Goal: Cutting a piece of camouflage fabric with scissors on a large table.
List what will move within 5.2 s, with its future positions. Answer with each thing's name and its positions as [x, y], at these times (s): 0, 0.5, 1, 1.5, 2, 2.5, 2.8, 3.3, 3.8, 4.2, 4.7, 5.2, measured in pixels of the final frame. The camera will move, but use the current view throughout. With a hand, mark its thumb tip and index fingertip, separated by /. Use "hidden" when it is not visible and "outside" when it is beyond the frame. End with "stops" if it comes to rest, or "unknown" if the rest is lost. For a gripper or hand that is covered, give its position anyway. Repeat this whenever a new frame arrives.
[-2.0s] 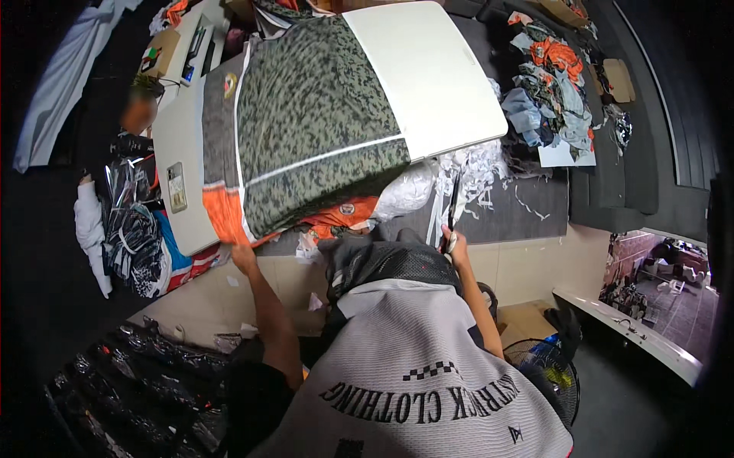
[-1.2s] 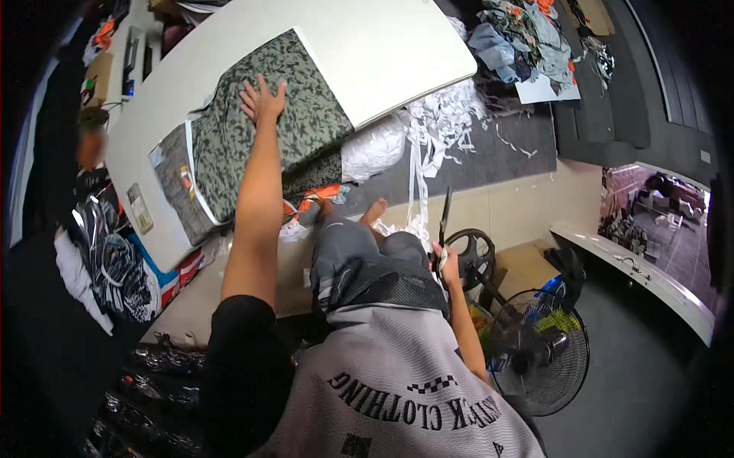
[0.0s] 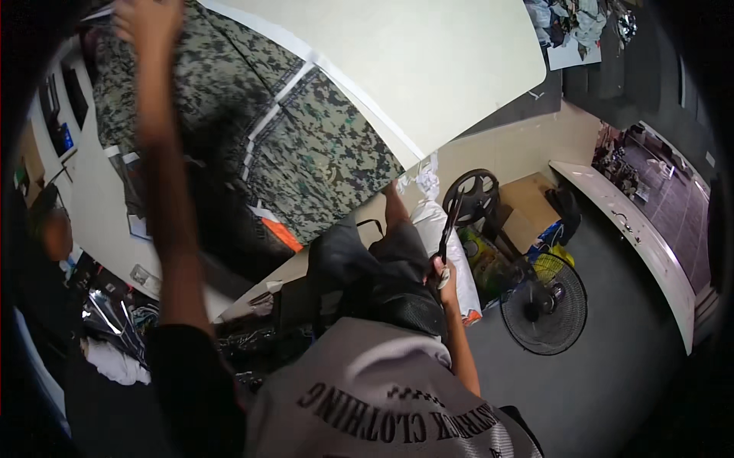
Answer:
green camouflage fabric: [247, 126] [245, 129] [261, 114] [243, 123] [247, 143] [244, 144] [248, 142] [249, 138] [252, 137] stops
large black scissors with white-wrapped handle: [447, 243] [454, 167] [514, 139] [466, 159] [445, 167] [468, 180] [438, 186] [434, 174] [436, 168] [449, 166] stops
left hand: outside [245, 52]/[213, 36] [415, 83]/[396, 53] [218, 249]/[201, 255] [329, 99]/[293, 70] [310, 89]/[263, 65] [351, 108]/[346, 85] [390, 134]/[400, 114] [396, 127]/[404, 108] [403, 124]/[410, 106] [407, 128]/[420, 113] [405, 127]/[420, 109]
right hand: [433, 258]/[430, 269] [453, 202]/[457, 203] [505, 163]/[505, 170] [455, 187]/[457, 191] [439, 196]/[445, 199] [470, 208]/[479, 212] [444, 215]/[456, 220] [438, 202]/[450, 205] [438, 194]/[449, 199] [448, 191]/[458, 199] [453, 195]/[467, 201] [452, 198]/[467, 202]

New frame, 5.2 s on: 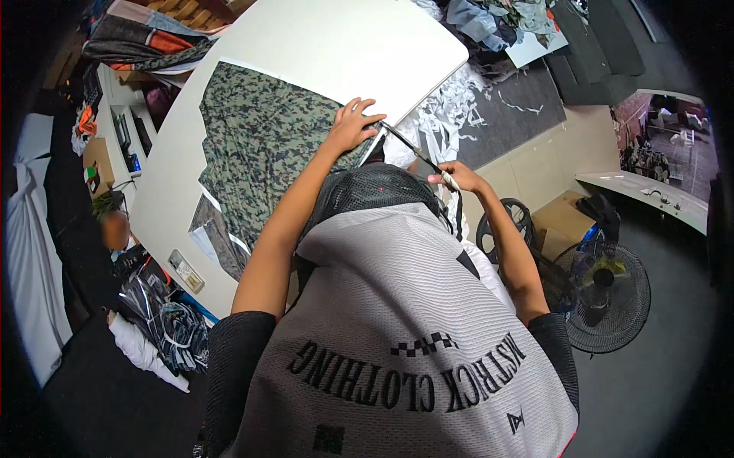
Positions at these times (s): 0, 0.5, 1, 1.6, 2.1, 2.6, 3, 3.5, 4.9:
large black scissors with white-wrapped handle: [422, 157] [426, 144] [427, 142] [428, 143] [427, 142] [420, 144] stops
right hand: [430, 181]/[447, 183] [439, 167]/[454, 168] [444, 164]/[454, 165] [444, 164]/[457, 165] [443, 164]/[460, 164] [436, 168]/[454, 168] [432, 168]/[449, 170] [433, 168]/[451, 171] [427, 168]/[447, 170]

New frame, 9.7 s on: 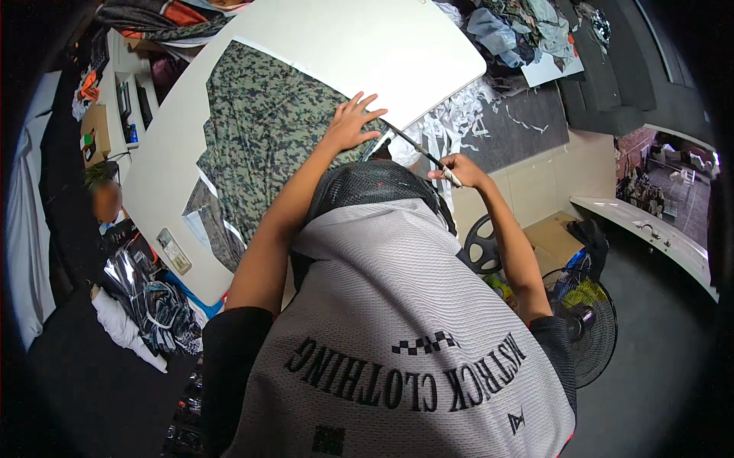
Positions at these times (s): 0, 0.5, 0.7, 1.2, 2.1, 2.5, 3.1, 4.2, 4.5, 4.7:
large black scissors with white-wrapped handle: [422, 150] [421, 152] [419, 151] [415, 150] [415, 147] [414, 148] [412, 148] [407, 141] stops

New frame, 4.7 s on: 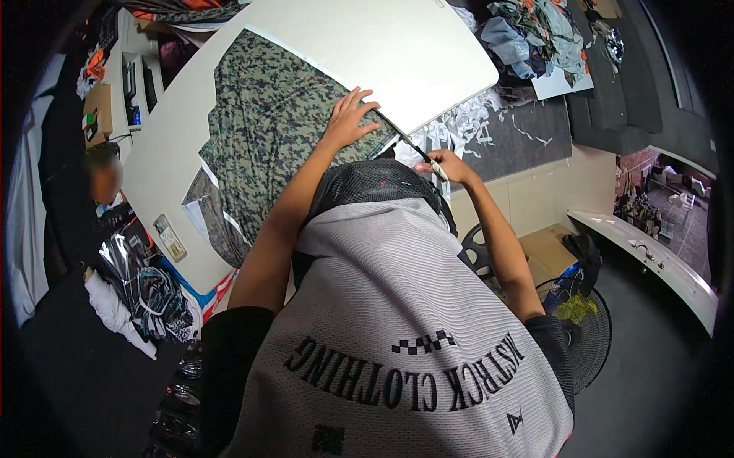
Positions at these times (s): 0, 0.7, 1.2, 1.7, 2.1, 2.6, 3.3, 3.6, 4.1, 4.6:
large black scissors with white-wrapped handle: [415, 147] [411, 143] [407, 140] [407, 139] [407, 139] [408, 140] [406, 140] [403, 136] stops
right hand: [418, 169]/[433, 173] [417, 170]/[430, 175] [412, 163]/[425, 168] [412, 164]/[424, 168] [413, 164]/[424, 168] [412, 163]/[426, 169] [412, 164]/[425, 171] [406, 157]/[419, 165] [402, 152]/[418, 160] [400, 153]/[414, 159]

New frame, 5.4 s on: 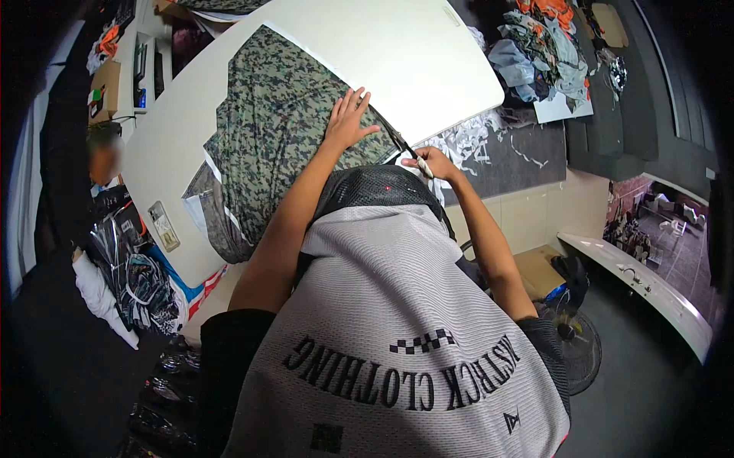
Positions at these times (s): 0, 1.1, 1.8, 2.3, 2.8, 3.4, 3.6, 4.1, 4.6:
large black scissors with white-wrapped handle: [405, 143] [390, 149] [391, 137] stops
left hand: [378, 127]/[368, 91] [367, 130]/[334, 99] [353, 101]/[333, 78] [354, 95]/[323, 75] stops

